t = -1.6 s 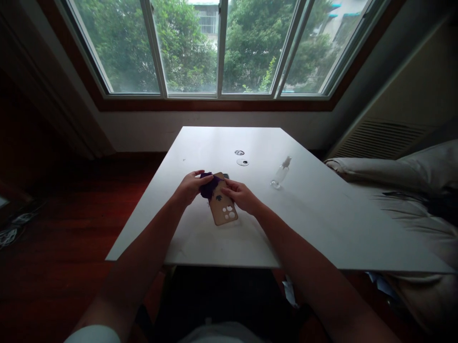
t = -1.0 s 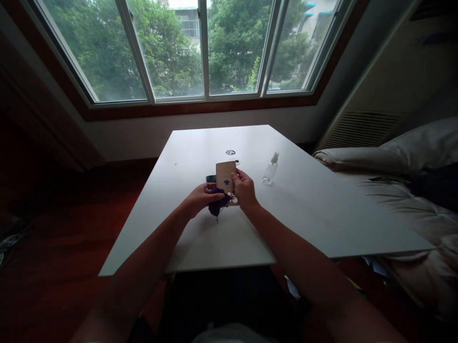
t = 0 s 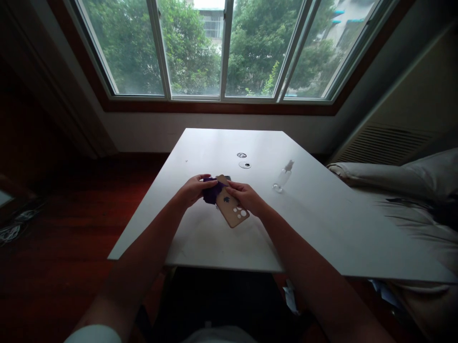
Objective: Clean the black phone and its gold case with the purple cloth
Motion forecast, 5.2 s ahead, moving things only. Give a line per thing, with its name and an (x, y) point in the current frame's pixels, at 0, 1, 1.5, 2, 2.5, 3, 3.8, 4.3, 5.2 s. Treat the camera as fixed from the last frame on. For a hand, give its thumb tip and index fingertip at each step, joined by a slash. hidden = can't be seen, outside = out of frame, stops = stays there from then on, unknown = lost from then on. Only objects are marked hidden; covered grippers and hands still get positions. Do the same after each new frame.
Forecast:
gold phone case: (230, 203) (226, 182) (221, 184) (220, 184) (228, 178) (228, 180) (223, 182) (225, 180) (229, 177)
purple cloth: (211, 191) (204, 187) (200, 193) (196, 200) (208, 184) (198, 178) (210, 178) stops
left hand: (217, 182)/(213, 177) (206, 175)/(203, 173) unknown
right hand: (225, 188)/(220, 182) (232, 184)/(232, 178) (230, 185)/(228, 179) (229, 185)/(228, 180) (235, 180)/(235, 179) (236, 181)/(236, 180) (229, 183)/(229, 179) (232, 180)/(232, 179) (237, 177)/(238, 175)

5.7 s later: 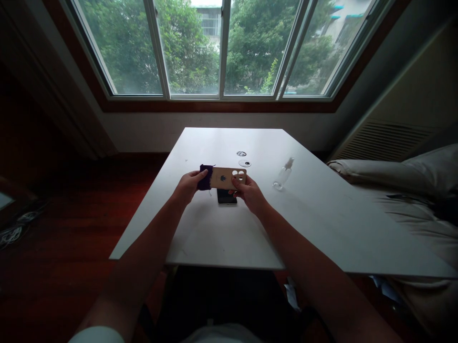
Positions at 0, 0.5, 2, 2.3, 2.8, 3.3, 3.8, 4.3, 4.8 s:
left hand: (209, 170)/(209, 173) (215, 178)/(213, 175) (212, 177)/(217, 172) (213, 181)/(216, 177) (216, 178)/(212, 176) (214, 175)/(211, 177) (214, 180)/(218, 175) (217, 179)/(213, 177) (216, 175)/(213, 177)

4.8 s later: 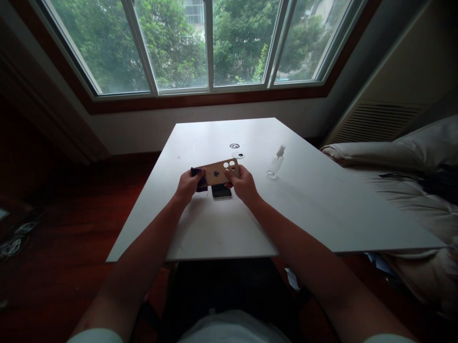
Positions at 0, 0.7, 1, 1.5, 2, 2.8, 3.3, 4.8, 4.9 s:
gold phone case: (217, 172) (223, 168) (212, 160) (203, 173) (209, 181) (203, 177) (205, 183) (204, 174) (205, 173)
purple cloth: (200, 179) (198, 177) (202, 177) (218, 176) (224, 181) (227, 176) (212, 175) (213, 187) (213, 187)
left hand: (207, 169)/(205, 172) (198, 166)/(201, 167) (189, 161)/(201, 167) (201, 167)/(207, 167) (206, 168)/(212, 173) (201, 166)/(211, 169) (201, 171)/(209, 174) (198, 165)/(205, 171) (198, 165)/(205, 170)
right hand: (225, 170)/(229, 171) (233, 165)/(234, 165) (226, 173)/(221, 167) (217, 181)/(219, 164) (219, 175)/(219, 177) (233, 168)/(232, 169) (216, 188)/(210, 183) (211, 195)/(211, 189) (211, 195)/(212, 191)

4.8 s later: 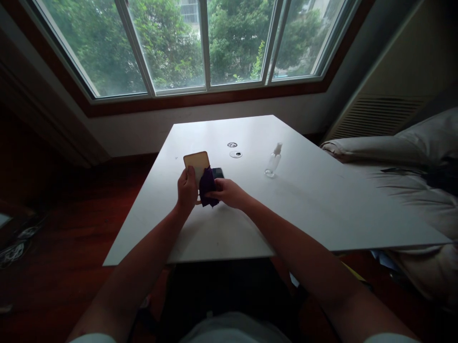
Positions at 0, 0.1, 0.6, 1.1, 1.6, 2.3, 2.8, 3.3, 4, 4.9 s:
gold phone case: (199, 174) (199, 174) (199, 174) (203, 172) (198, 169) (195, 167) (198, 168) (199, 171) (201, 172) (192, 167)
purple cloth: (208, 188) (208, 188) (210, 185) (217, 177) (217, 176) (217, 179) (218, 182) (218, 190) (217, 193) (213, 186)
left hand: (192, 166)/(199, 172) (192, 166)/(200, 171) (193, 164)/(200, 169) (201, 168)/(202, 173) (198, 166)/(199, 177) (194, 165)/(197, 178) (196, 166)/(197, 178) (195, 167)/(198, 176) (198, 168)/(200, 176) (185, 163)/(192, 169)
right hand: (206, 196)/(207, 189) (206, 195)/(208, 191) (209, 192)/(207, 186) (217, 174)/(217, 181) (218, 173)/(216, 176) (218, 175)/(217, 165) (214, 174)/(214, 179) (213, 189)/(210, 184) (214, 192)/(209, 188) (213, 184)/(209, 177)

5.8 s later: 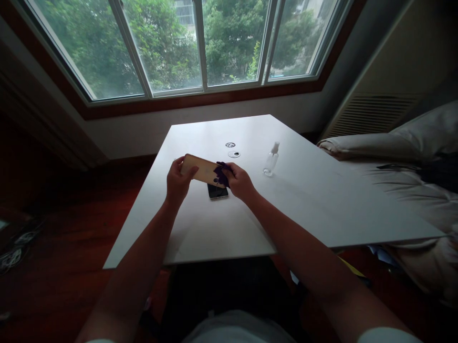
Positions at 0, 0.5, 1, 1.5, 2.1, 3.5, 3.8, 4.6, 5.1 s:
gold phone case: (205, 171) (212, 176) (214, 190) (214, 177) (211, 170) (216, 180) (230, 179) (208, 168) (205, 160)
purple cloth: (223, 174) (230, 167) (224, 172) (239, 161) (234, 161) (227, 174) (236, 168) (217, 181) (216, 185)
left hand: (197, 167)/(187, 160) (205, 174)/(198, 167) (214, 195)/(208, 192) (209, 175)/(209, 183) (204, 173)/(201, 184) (212, 179)/(214, 183) (227, 194)/(225, 198) (207, 182)/(204, 195) (204, 176)/(205, 190)
right hand: (224, 170)/(219, 168) (232, 161)/(229, 160) (226, 166)/(222, 169) (251, 151)/(238, 153) (240, 154)/(229, 154) (225, 166)/(222, 168) (238, 158)/(232, 164) (213, 173)/(213, 178) (215, 173)/(214, 180)

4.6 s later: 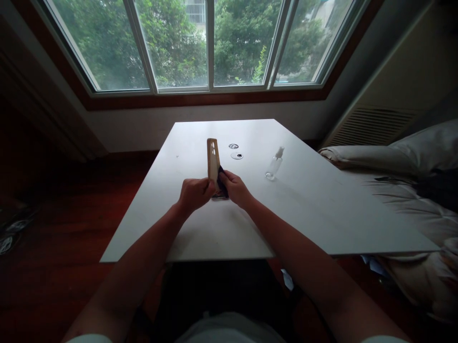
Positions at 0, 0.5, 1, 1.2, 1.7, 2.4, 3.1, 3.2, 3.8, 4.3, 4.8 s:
gold phone case: (213, 168) (212, 159) (223, 171) (230, 184) (220, 180) (215, 194) (207, 198) (207, 192) (210, 174) (218, 186) (220, 186)
purple cloth: (222, 181) (220, 185) (231, 173) (238, 168) (235, 171) (231, 185) (231, 198) (229, 194) (225, 189) stops
left hand: (212, 182)/(207, 194) (210, 175)/(209, 190) (223, 188)/(214, 202) (226, 197)/(217, 209) (215, 177)/(217, 175) (214, 189)/(215, 188) (210, 189)/(211, 182) (208, 181)/(206, 175) (210, 173)/(209, 183) (219, 182)/(216, 188) (219, 177)/(216, 185)
right hand: (219, 173)/(217, 178) (221, 173)/(218, 180) (231, 166)/(229, 174) (240, 161)/(235, 169) (235, 164)/(233, 165) (224, 174)/(222, 176) (217, 186)/(220, 193) (220, 179)/(222, 188) (223, 175)/(224, 183) (223, 174)/(224, 183) (226, 169)/(224, 179)

